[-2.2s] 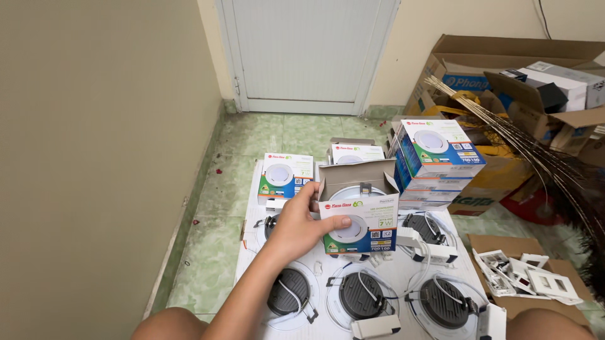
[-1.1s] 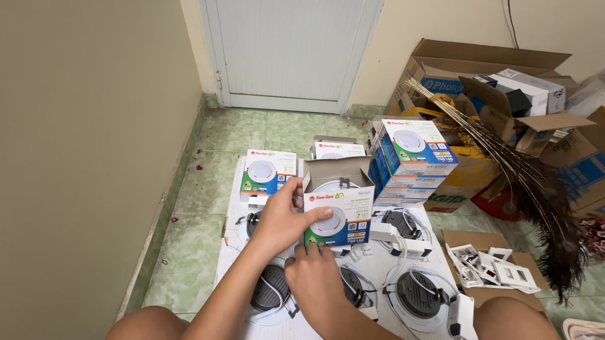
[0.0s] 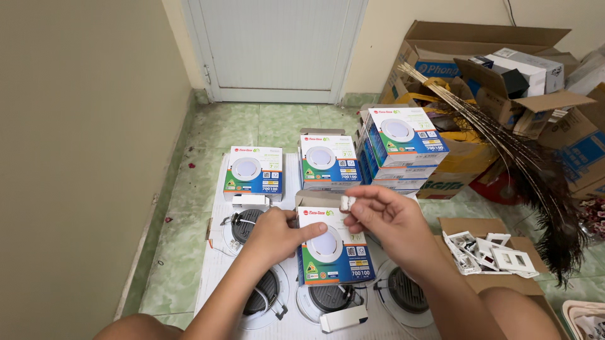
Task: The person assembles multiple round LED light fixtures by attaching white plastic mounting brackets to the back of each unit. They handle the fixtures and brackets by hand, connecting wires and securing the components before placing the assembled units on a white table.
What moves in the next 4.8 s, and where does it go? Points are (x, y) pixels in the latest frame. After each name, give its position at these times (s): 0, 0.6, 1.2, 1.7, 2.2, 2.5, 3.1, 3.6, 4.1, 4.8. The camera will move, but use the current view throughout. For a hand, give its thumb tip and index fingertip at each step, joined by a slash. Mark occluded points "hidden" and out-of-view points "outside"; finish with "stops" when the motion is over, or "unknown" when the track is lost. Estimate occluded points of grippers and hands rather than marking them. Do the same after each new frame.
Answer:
white and blue LED light box: (334, 242) (344, 251) stops
small white wire connector: (347, 203) (359, 196) (355, 197) (360, 196) stops
left hand: (325, 227)/(311, 232) (363, 209)/(359, 181) (353, 203)/(352, 181) (356, 207)/(352, 182) (357, 205)/(360, 187) (364, 211)/(361, 188) (360, 209)/(362, 185) (358, 207)/(359, 187) (361, 208)/(363, 189) (358, 210)/(356, 186)
right hand: (355, 208)/(346, 195) (367, 201)/(362, 186) (362, 208)/(359, 190) (366, 209)/(366, 189) (374, 204)/(362, 199) (372, 207)/(363, 201) (371, 208)/(361, 207) (365, 211)/(360, 202) (371, 206)/(361, 209) (365, 217)/(365, 192)

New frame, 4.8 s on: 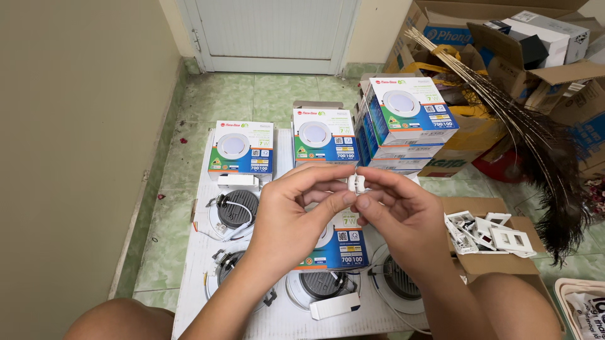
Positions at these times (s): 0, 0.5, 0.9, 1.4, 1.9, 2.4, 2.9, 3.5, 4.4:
white and blue LED light box: (336, 239) (336, 239) (336, 239) (336, 239) (336, 239) (336, 239) (336, 239) (336, 239) (326, 228)
small white wire connector: (356, 183) (356, 184) (358, 185) (354, 188) (357, 186) (356, 188) (358, 187) (357, 187) (358, 198)
left hand: (352, 196)/(351, 168) (358, 198)/(352, 169) (355, 195)/(353, 175) (361, 202)/(355, 177) (354, 196)/(353, 177) (352, 193)/(356, 175) (360, 200)/(359, 177) (361, 200)/(353, 179) (310, 219)/(276, 203)
right hand: (361, 202)/(361, 174) (358, 200)/(363, 173) (356, 201)/(360, 174) (357, 201)/(360, 178) (357, 202)/(362, 177) (355, 203)/(362, 179) (357, 205)/(365, 179) (356, 205)/(363, 183) (359, 205)/(359, 198)

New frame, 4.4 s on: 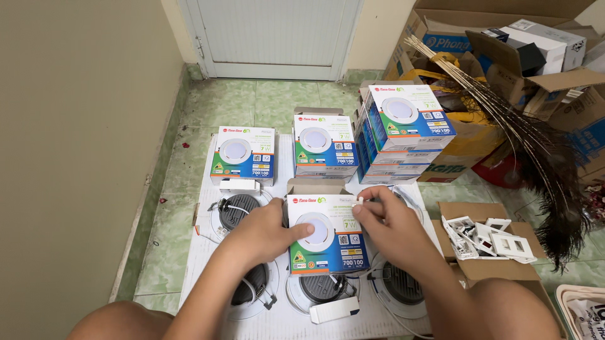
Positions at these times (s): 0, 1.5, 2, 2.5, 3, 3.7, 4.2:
white and blue LED light box: (326, 231) (340, 194) (339, 189) (336, 190) stops
small white wire connector: (358, 202) (374, 187) hidden hidden hidden hidden hidden
left hand: (311, 223)/(277, 207) (309, 213)/(304, 181) (309, 208)/(300, 181) (316, 199)/(309, 178) (320, 205)/(293, 181) (310, 197)/(313, 179) (318, 202)/(313, 183)
right hand: (359, 209)/(359, 202) (385, 195)/(372, 179) (393, 187)/(392, 168) (375, 185)/(367, 178) (375, 182)/(376, 168) (369, 197)/(364, 189) (366, 200)/(361, 193)

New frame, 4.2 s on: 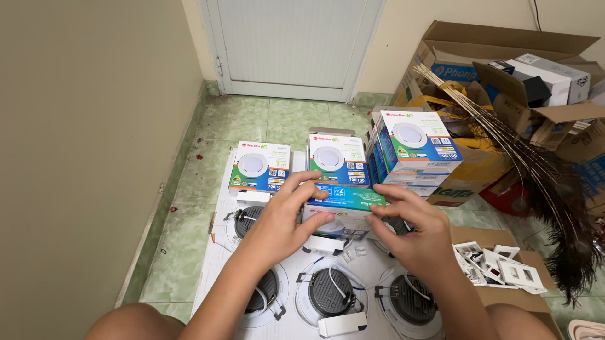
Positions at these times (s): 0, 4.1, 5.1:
white and blue LED light box: (344, 208) (261, 158) (261, 158)
left hand: (330, 215)/(326, 196) (234, 171)/(218, 163) (218, 298)/(220, 291)
right hand: (375, 216)/(371, 208) (576, 337)/(580, 315) outside/(365, 334)

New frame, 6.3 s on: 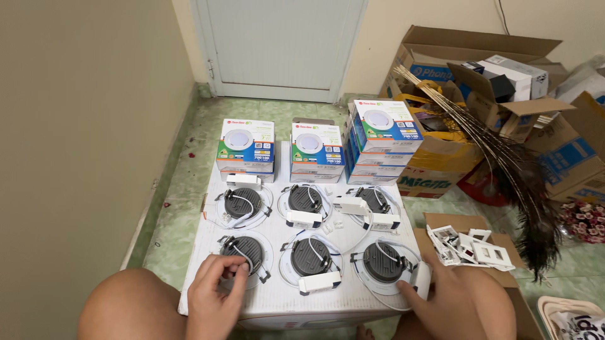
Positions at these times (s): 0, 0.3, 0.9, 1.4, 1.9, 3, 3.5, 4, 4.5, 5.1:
round LED downlight with wired driver: (383, 263) (383, 263) (382, 265) (392, 267) (380, 246) (308, 169) (300, 174) (321, 162) (327, 156) (334, 161)
left hand: (243, 266)/(245, 266) (252, 276)/(255, 271) (266, 286)/(271, 282) (319, 290)/(319, 278) (351, 251)/(363, 223) (290, 167)/(292, 168) (284, 173)/(288, 168) (297, 165)/(303, 158) (295, 163)/(297, 156) (300, 167)/(301, 158)
right hand: (403, 283)/(423, 255) (421, 286)/(424, 253) (405, 275)/(406, 264) (416, 267)/(421, 276) (405, 235)/(384, 233) (328, 239)/(339, 176) (322, 240)/(334, 172) (351, 184)/(357, 161) (358, 175)/(363, 156) (366, 179)/(375, 163)

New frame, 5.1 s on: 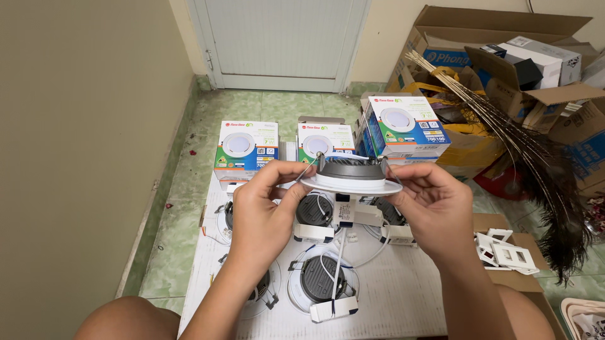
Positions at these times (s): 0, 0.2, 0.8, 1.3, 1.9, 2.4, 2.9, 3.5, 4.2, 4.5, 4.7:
round LED downlight with wired driver: (351, 177) (352, 179) (351, 170) (350, 172) (346, 169) (351, 173) (356, 179) (366, 198) (364, 182) (355, 174) (354, 172)
left hand: (309, 181)/(310, 170) (309, 182)/(311, 170) (300, 196)/(306, 158) (321, 191)/(307, 162) (320, 186)/(312, 188) (322, 189)/(312, 176) (320, 190)/(318, 168) (347, 208)/(354, 181) (325, 193)/(326, 162) (303, 188)/(294, 142) (303, 188)/(294, 138)
right hand: (386, 191)/(396, 171) (385, 191)/(397, 168) (386, 186)/(388, 159) (384, 176)/(376, 166) (389, 176)/(376, 190) (388, 180)/(381, 184) (385, 189)/(387, 169) (352, 209)/(356, 184) (381, 197)/(379, 167) (392, 185)/(389, 164) (393, 181)/(391, 162)

